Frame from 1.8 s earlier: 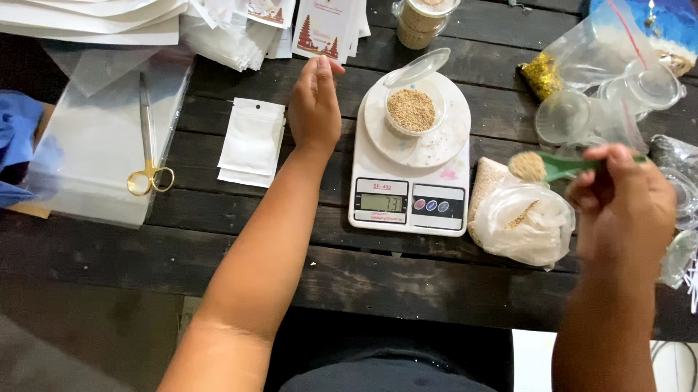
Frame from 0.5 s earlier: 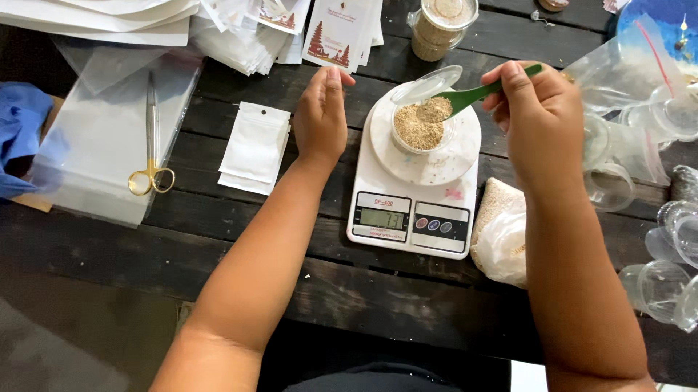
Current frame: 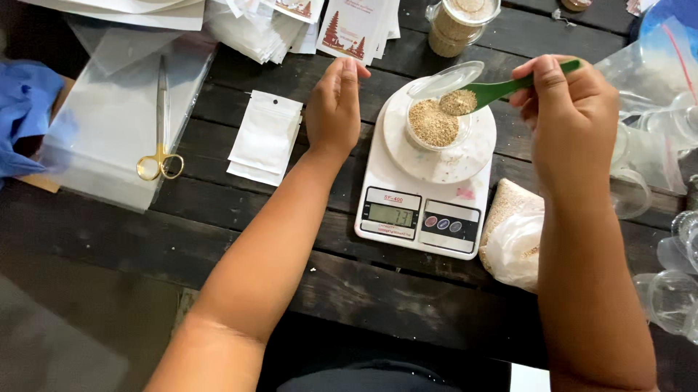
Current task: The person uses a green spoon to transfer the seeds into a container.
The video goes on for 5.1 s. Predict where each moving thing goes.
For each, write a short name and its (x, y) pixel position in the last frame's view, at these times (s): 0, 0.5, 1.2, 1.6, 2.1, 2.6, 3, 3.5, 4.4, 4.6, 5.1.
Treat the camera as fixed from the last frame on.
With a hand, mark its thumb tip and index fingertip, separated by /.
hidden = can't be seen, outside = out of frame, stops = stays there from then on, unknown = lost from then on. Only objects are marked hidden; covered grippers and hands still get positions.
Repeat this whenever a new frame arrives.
green plastic spoon: (496, 90) (501, 90) (509, 88) (513, 86) (513, 87) (510, 88) stops
right hand: (546, 58)/(518, 77) (551, 57)/(523, 76) (558, 56)/(530, 72) (564, 54)/(535, 71) (564, 53)/(536, 71) (561, 56)/(531, 73) (555, 58)/(526, 74) stops

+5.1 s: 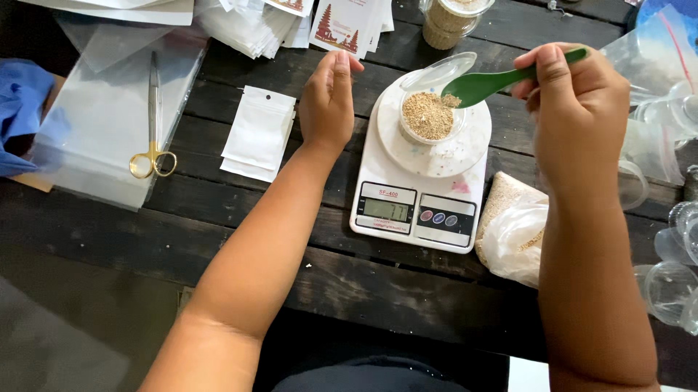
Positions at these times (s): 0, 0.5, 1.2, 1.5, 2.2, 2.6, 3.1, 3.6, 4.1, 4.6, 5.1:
green plastic spoon: (502, 79) (470, 98) (477, 85) (485, 89) (462, 106) (518, 69) (621, 132) (588, 232) (568, 240) (565, 247) (585, 249)
right hand: (548, 48)/(520, 64) (503, 64)/(481, 85) (508, 61)/(487, 73) (515, 64)/(495, 79) (489, 78)/(472, 94) (562, 41)/(535, 55) outside/(662, 125) (623, 238)/(606, 230) (598, 257)/(584, 246) (592, 243)/(568, 242) (624, 248)/(607, 248)

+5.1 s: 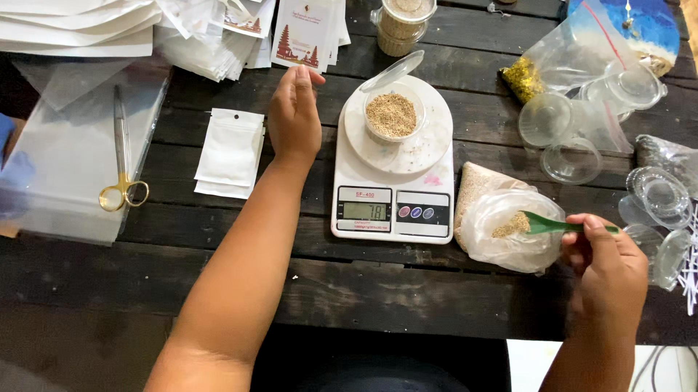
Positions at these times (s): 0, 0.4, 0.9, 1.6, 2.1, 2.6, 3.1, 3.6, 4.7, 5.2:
green plastic spoon: (556, 225) (557, 223) (582, 230) (483, 91) (439, 79) (451, 76) (453, 77) (448, 78) (465, 73) (456, 77)
right hand: (590, 219)/(576, 221) (595, 217)/(579, 220) (623, 225)/(610, 229) (523, 70)/(510, 82) (471, 47)/(454, 64) (481, 45)/(468, 62) (485, 44)/(473, 59) (479, 47)/(464, 63) (497, 38)/(482, 57) (486, 44)/(472, 60)

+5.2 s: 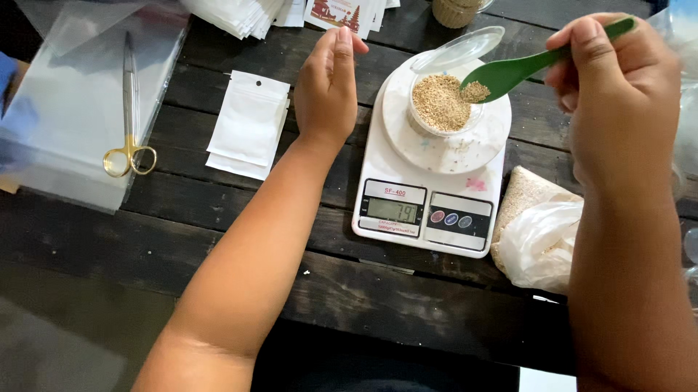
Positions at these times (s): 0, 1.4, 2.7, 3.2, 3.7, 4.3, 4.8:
green plastic spoon: (533, 63) (604, 77) (588, 247) (599, 245) (616, 251) (628, 260) (645, 193)
right hand: (586, 23)/(560, 43) (683, 37)/(640, 61) (619, 231)/(595, 243) (633, 233)/(610, 238) (663, 244)/(639, 249) (683, 258)/(669, 263) outside

